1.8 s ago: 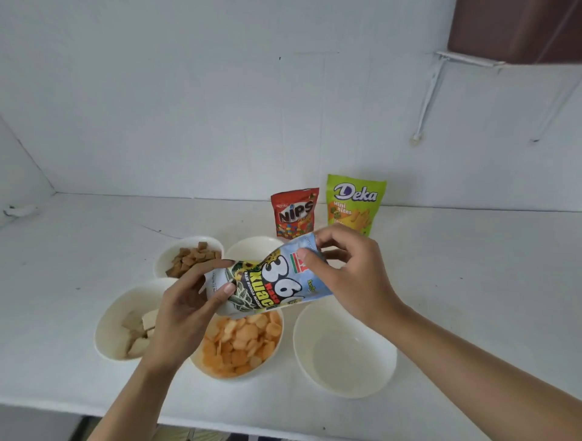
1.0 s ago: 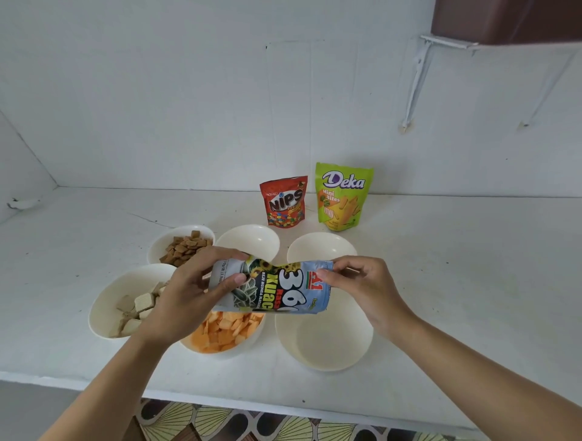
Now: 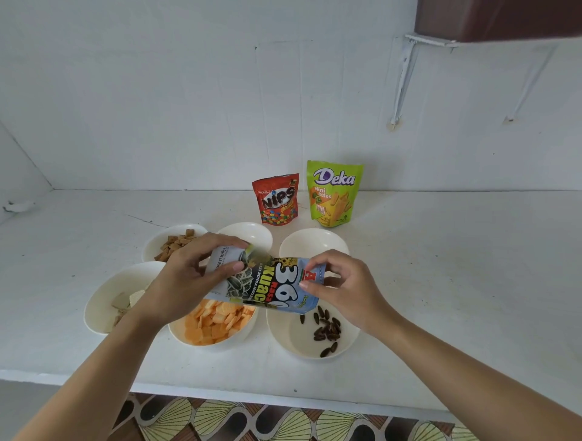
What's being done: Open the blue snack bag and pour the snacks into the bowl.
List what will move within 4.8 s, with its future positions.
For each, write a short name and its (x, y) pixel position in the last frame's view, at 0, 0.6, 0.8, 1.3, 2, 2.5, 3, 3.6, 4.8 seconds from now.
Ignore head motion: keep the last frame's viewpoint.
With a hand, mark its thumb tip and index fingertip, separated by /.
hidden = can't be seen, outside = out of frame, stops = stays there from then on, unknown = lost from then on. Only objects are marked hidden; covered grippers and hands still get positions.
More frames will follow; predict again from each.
blue 360 Kuaci sunflower seed bag: (266, 280) (274, 279) (274, 277) (275, 277) (279, 273) (280, 276) (285, 278) (299, 280) (320, 267)
left hand: (238, 264)/(243, 249) (252, 256)/(261, 243) (252, 257)/(260, 243) (255, 249)/(264, 238) (273, 242)/(283, 227) (284, 244)/(291, 228) (280, 242)/(292, 223) (305, 248)/(313, 231) (318, 246)/(319, 229)
right hand: (303, 284)/(309, 272) (312, 283)/(323, 276) (314, 280)/(324, 274) (311, 284)/(325, 278) (315, 284)/(336, 282) (310, 283)/(327, 278) (321, 276)/(333, 274) (322, 280)/(334, 264) (329, 265)/(329, 245)

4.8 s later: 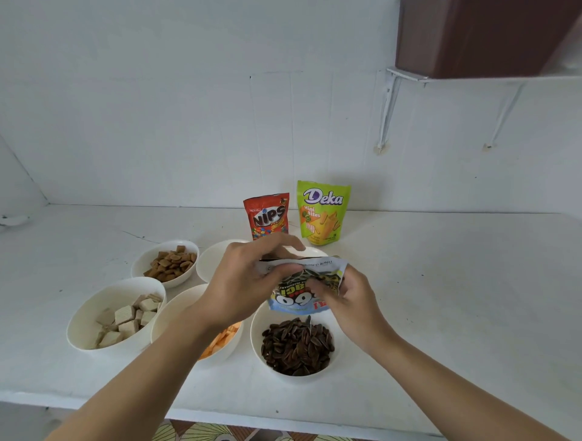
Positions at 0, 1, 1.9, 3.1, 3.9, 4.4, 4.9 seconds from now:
blue 360 Kuaci sunflower seed bag: (301, 284) (307, 284) (253, 277) (300, 281) (289, 279) (264, 270) (149, 288)
left hand: (298, 263)/(299, 246) (292, 271)/(301, 261) (229, 268)/(230, 264) (267, 246)/(272, 250) (282, 255)/(285, 236) (232, 231)/(258, 240) (103, 274)/(86, 242)
right hand: (311, 282)/(311, 262) (332, 246)/(318, 252) (271, 272)/(273, 276) (330, 238)/(313, 252) (324, 237)/(309, 248) (286, 267)/(285, 262) (161, 261)/(163, 255)

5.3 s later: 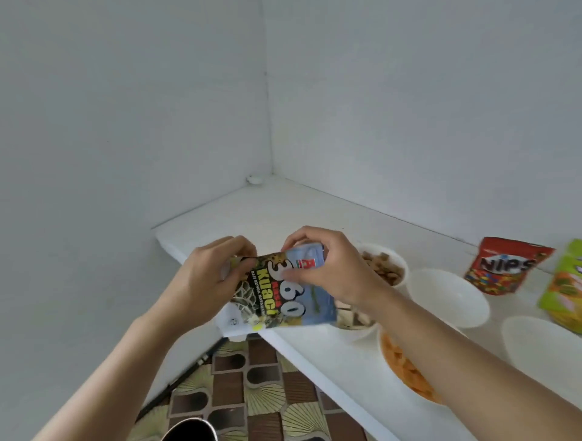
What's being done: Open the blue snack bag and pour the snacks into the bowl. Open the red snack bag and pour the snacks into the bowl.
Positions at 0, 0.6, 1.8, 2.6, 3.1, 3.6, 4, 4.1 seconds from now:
blue 360 Kuaci sunflower seed bag: (277, 291) (114, 336) hidden hidden hidden hidden hidden hidden
left hand: (252, 259)/(254, 263) (87, 339)/(90, 333) (127, 406)/(125, 411) (321, 235)/(314, 242) (501, 248)/(496, 243) (522, 239)/(521, 231) (492, 246)/(502, 242) (492, 245)/(501, 242)
right hand: (281, 273)/(286, 254) (122, 321)/(115, 321) (146, 405)/(149, 406) (353, 226)/(352, 232) (555, 257)/(554, 259) (571, 251)/(566, 247) (529, 248)/(526, 244) (531, 243)/(527, 243)

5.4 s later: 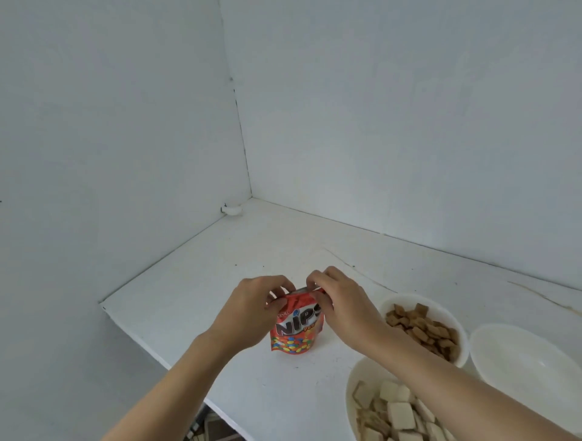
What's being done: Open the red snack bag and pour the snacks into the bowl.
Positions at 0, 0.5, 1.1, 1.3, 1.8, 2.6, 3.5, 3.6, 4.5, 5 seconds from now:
red Nips candy bag: (296, 323) (291, 335) (304, 344) (299, 329) (302, 330) (303, 328) (344, 250) (360, 247) (461, 287) (474, 300)
left hand: (279, 298)/(294, 295) (291, 294)/(288, 307) (293, 308)/(295, 307) (281, 297)/(279, 293) (278, 306)/(283, 306) (284, 329)/(288, 329) (325, 279)/(317, 261) (334, 269)/(327, 247) (454, 281)/(447, 261) (471, 284)/(466, 266)
right hand: (315, 286)/(308, 289) (303, 297)/(295, 301) (308, 300)/(296, 305) (316, 299)/(313, 306) (321, 311)/(318, 313) (306, 315)/(301, 314) (367, 213)/(370, 218) (391, 210)/(394, 214) (536, 282)/(546, 273) (561, 303)/(573, 298)

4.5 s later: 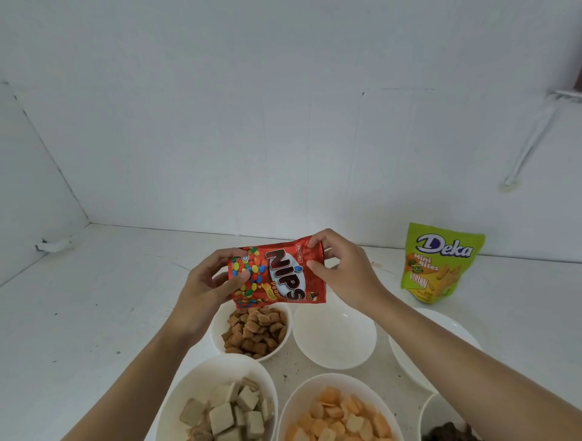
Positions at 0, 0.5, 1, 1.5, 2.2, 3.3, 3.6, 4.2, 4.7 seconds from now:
red Nips candy bag: (277, 273) (295, 280) (298, 285) (301, 284) (306, 286) (313, 283) (309, 285) (307, 285) (314, 282)
left hand: (245, 274)/(245, 256) (265, 271)/(265, 255) (275, 272)/(281, 256) (280, 268)/(288, 251) (291, 264)/(298, 248) (298, 258)/(306, 244) (302, 258)/(310, 245) (301, 259)/(308, 243) (307, 260)/(313, 243)
right hand: (308, 256)/(310, 248) (332, 268)/(334, 262) (344, 275)/(345, 275) (352, 281)/(349, 282) (343, 289)/(341, 286) (348, 286)/(351, 286) (344, 291)/(350, 291) (343, 295)/(351, 294) (347, 294)/(355, 294)

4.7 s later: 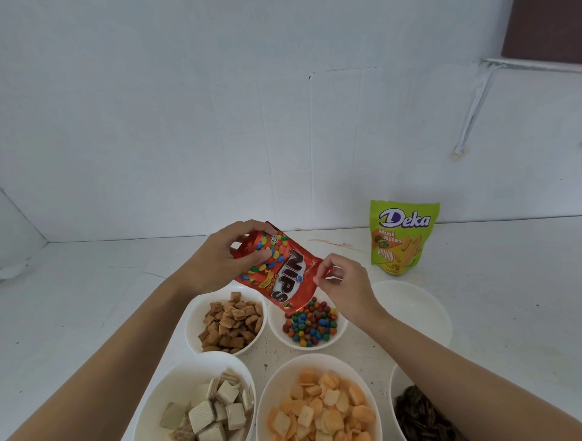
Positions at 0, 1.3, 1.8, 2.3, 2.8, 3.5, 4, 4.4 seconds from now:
red Nips candy bag: (278, 269) (302, 253) (300, 264) (309, 256) (301, 261) (298, 266) (285, 259) (277, 267)
left hand: (267, 248)/(272, 231) (297, 234)/(303, 215) (295, 246)/(298, 232) (291, 264)/(286, 214) (296, 260)/(289, 230) (285, 257)/(282, 236) (263, 250)/(258, 238) (252, 264)/(242, 257)
right hand: (315, 276)/(321, 275) (314, 268)/(317, 260) (316, 276)/(316, 269) (325, 275)/(329, 265) (324, 280)/(320, 269) (319, 279)/(323, 272) (318, 272)/(317, 265) (291, 282)/(299, 256)

